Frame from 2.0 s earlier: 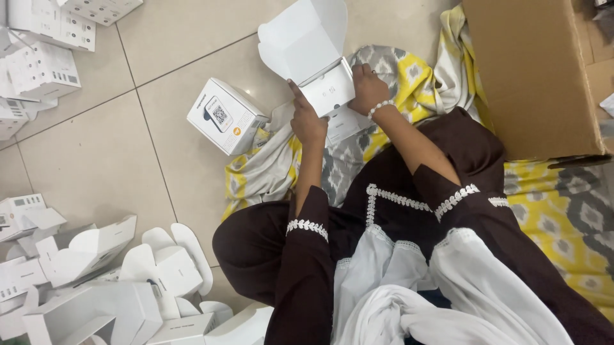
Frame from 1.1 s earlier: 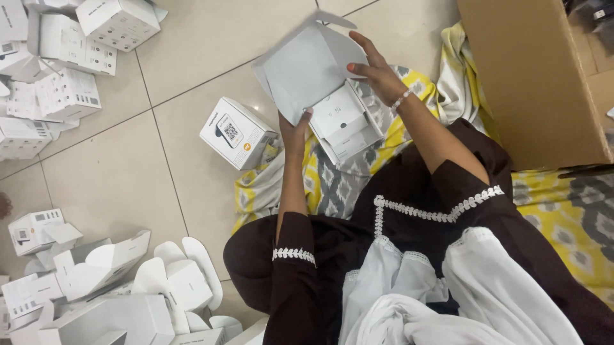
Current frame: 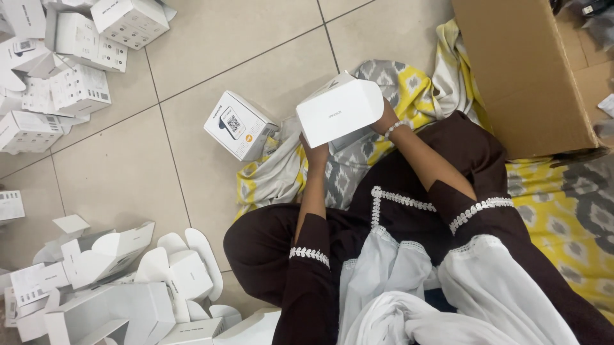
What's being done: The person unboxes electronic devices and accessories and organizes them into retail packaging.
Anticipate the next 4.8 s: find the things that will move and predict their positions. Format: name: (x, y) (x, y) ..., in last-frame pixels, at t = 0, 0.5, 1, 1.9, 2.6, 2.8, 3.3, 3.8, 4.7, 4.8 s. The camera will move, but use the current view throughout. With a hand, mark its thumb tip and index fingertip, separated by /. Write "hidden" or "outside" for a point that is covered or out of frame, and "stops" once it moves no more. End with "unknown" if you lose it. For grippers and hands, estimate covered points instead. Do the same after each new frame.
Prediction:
white Jio retail box: (341, 115) (338, 117) (338, 119) (338, 135) (330, 133) (328, 130) (332, 135) (334, 127) (366, 135) (386, 137)
left hand: (322, 131)/(315, 124) (313, 127)/(312, 123) (326, 130)/(317, 123) (351, 180)/(324, 151) (309, 139)/(299, 126) (304, 139)/(300, 125) (335, 162)/(306, 129) (334, 162)/(302, 125) (354, 183)/(331, 132) (370, 189)/(343, 133)
right hand: (359, 110)/(355, 98) (358, 104)/(353, 98) (349, 107)/(346, 80) (379, 181)/(358, 133) (355, 121)/(352, 100) (357, 123)/(349, 99) (350, 159)/(353, 106) (347, 149)/(348, 116) (408, 136)/(401, 110) (435, 149)/(434, 117)

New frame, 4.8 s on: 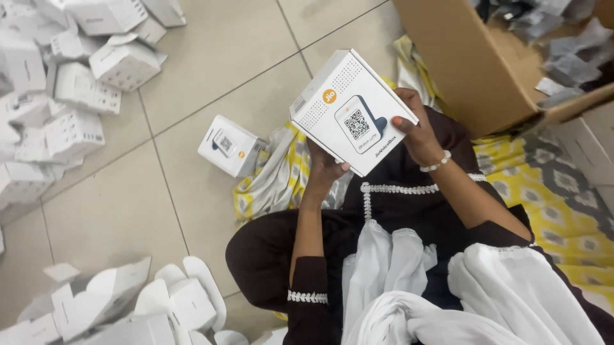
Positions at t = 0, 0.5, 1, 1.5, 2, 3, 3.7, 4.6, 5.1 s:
white Jio retail box: (353, 113) outside outside outside outside hidden hidden hidden hidden
white Jio retail box: (232, 147) (232, 147) (232, 147) (232, 147) (232, 147) (225, 144) (332, 107) (312, 114) (320, 125)
left hand: (346, 166)/(318, 123) (569, 202)/(542, 138) outside outside outside (223, 166)/(225, 163) (319, 148)/(295, 135) (303, 143)/(307, 135) (313, 147)/(301, 140)
right hand: (396, 119)/(394, 95) outside outside outside outside (246, 145)/(251, 131) (363, 103)/(357, 90) (352, 104)/(367, 90) (350, 136)/(377, 133)

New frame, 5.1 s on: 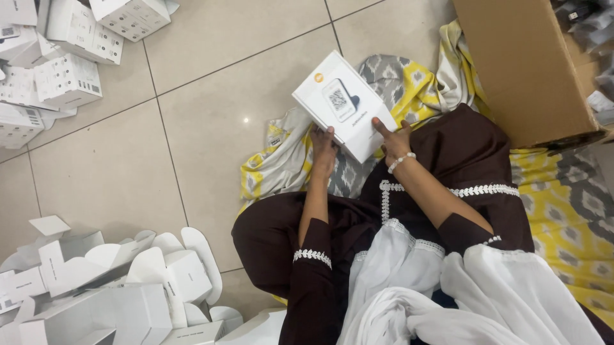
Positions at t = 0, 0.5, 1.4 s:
left hand: (334, 129)/(319, 119) (331, 136)/(338, 133) (358, 139)/(342, 90)
right hand: (374, 121)/(402, 121) (396, 58)/(356, 51) (366, 117)/(369, 100)

